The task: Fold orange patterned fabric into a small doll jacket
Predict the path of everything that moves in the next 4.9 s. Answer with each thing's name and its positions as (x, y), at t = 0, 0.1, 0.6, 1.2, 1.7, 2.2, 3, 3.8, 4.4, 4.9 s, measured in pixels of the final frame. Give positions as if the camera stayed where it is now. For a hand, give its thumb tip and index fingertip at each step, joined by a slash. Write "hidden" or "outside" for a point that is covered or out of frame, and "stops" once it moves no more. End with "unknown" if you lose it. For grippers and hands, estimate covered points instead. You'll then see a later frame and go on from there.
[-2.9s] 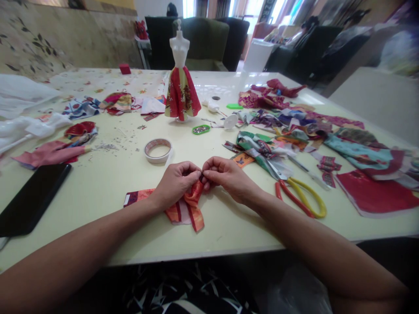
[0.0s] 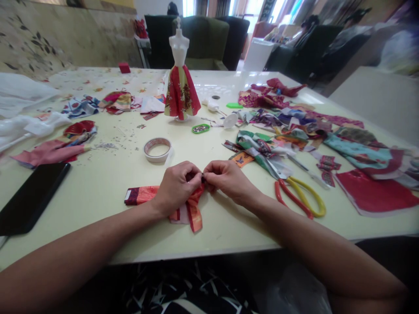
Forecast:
orange patterned doll jacket: (183, 208) (184, 208) (185, 206) (181, 202) (180, 205) (177, 204) (176, 204) (175, 202) stops
left hand: (200, 175)/(201, 180) (200, 173)/(201, 178) (200, 165)/(197, 172) (194, 160)/(192, 166) (200, 169)/(204, 173) (196, 168)/(203, 170) (195, 168)/(200, 166) (195, 166)/(196, 166) (196, 164)/(194, 163) (194, 167)/(195, 166)
right hand: (207, 178)/(205, 180) (206, 177)/(205, 179) (208, 173)/(209, 173) (225, 153)/(228, 156) (224, 149)/(224, 153) (233, 155)/(228, 156) (226, 161)/(223, 163) (228, 162)/(225, 162) (227, 161)/(225, 164) (192, 202)/(194, 208)

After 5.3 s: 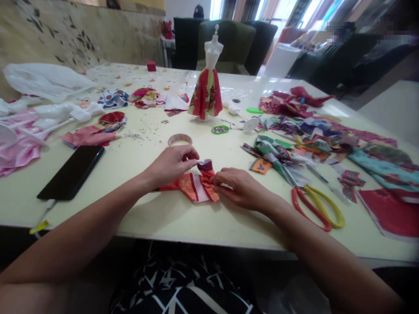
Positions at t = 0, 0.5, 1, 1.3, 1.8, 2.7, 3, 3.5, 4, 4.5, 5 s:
orange patterned doll jacket: (196, 186) (197, 186) (181, 187) (206, 180) stops
left hand: (198, 161)/(199, 162) (157, 174)/(157, 177) (155, 184)/(154, 187) (155, 186)/(155, 181) (157, 188)/(157, 184) (159, 188)/(157, 185) stops
right hand: (216, 186)/(216, 190) (221, 173)/(226, 180) (181, 187)/(182, 191) (154, 194)/(157, 198) (156, 192)/(159, 199) (161, 196)/(159, 200) (160, 193)/(159, 200) (162, 196)/(160, 200) stops

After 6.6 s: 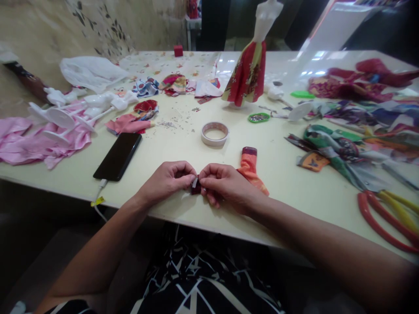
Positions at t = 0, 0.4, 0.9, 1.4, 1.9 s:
left hand: (196, 178)/(196, 182) (197, 179)/(194, 174) (199, 185)/(195, 175) (195, 173)/(192, 171) (193, 174)/(190, 176)
right hand: (199, 182)/(200, 182) (201, 177)/(195, 171) (200, 180)/(199, 182) (201, 178)/(198, 182) (199, 174)/(197, 176)

